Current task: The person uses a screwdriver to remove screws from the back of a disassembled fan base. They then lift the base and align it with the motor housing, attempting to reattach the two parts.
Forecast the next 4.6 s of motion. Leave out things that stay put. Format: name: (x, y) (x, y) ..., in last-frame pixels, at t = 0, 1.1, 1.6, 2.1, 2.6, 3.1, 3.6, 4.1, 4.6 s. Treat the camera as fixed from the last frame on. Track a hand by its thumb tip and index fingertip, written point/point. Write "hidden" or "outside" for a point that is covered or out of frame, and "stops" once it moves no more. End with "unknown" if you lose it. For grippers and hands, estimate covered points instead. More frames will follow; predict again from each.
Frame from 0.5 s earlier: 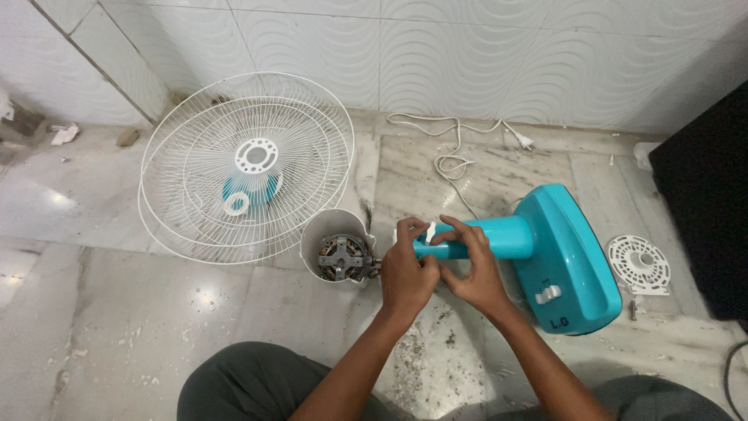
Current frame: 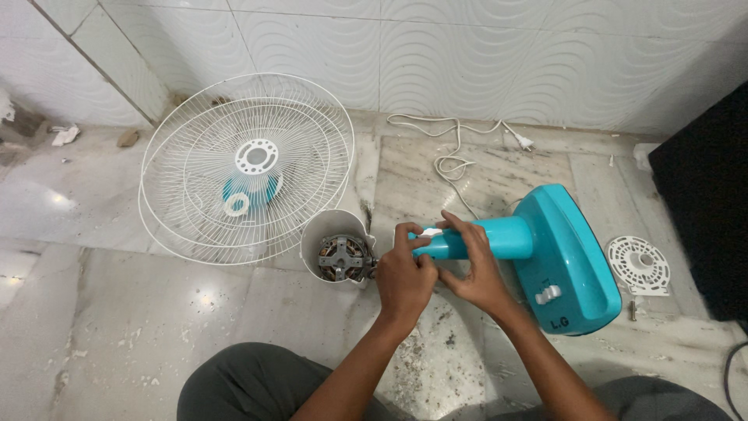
left hand: (422, 255)/(418, 230) (421, 253)/(415, 227) (424, 256)/(419, 232) (424, 254)/(419, 224) (431, 260)/(426, 220) (424, 255)/(415, 225) (421, 253)/(416, 218) stops
right hand: (437, 271)/(444, 212) (431, 271)/(441, 218) (436, 269)/(446, 209) (432, 266)/(443, 216) (433, 270)/(438, 218) (436, 264)/(448, 212) (441, 262)/(452, 211) (443, 259)/(454, 211) (449, 255)/(459, 210)

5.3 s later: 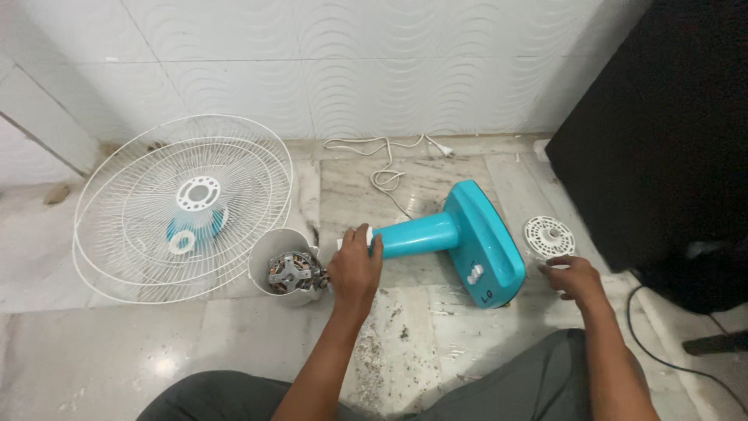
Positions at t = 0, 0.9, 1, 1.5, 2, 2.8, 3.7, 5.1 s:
small metal bolt: (542, 267) (545, 256) (552, 248) (491, 264) (483, 258) (437, 286) (534, 245) (502, 236)
left hand: (376, 236)/(366, 227) (373, 229)/(367, 217) (380, 227)/(368, 212) (463, 272)/(466, 248) (442, 261)/(445, 249) (336, 227)/(411, 194) (355, 227)/(433, 208) (361, 226)/(442, 211)
right hand: (540, 268)/(548, 264) (551, 256)/(546, 248) (554, 252)/(548, 238) (477, 272)/(474, 259) (455, 277)/(453, 262) (425, 308)/(416, 294) (495, 266)/(498, 255) (481, 253)/(479, 243)

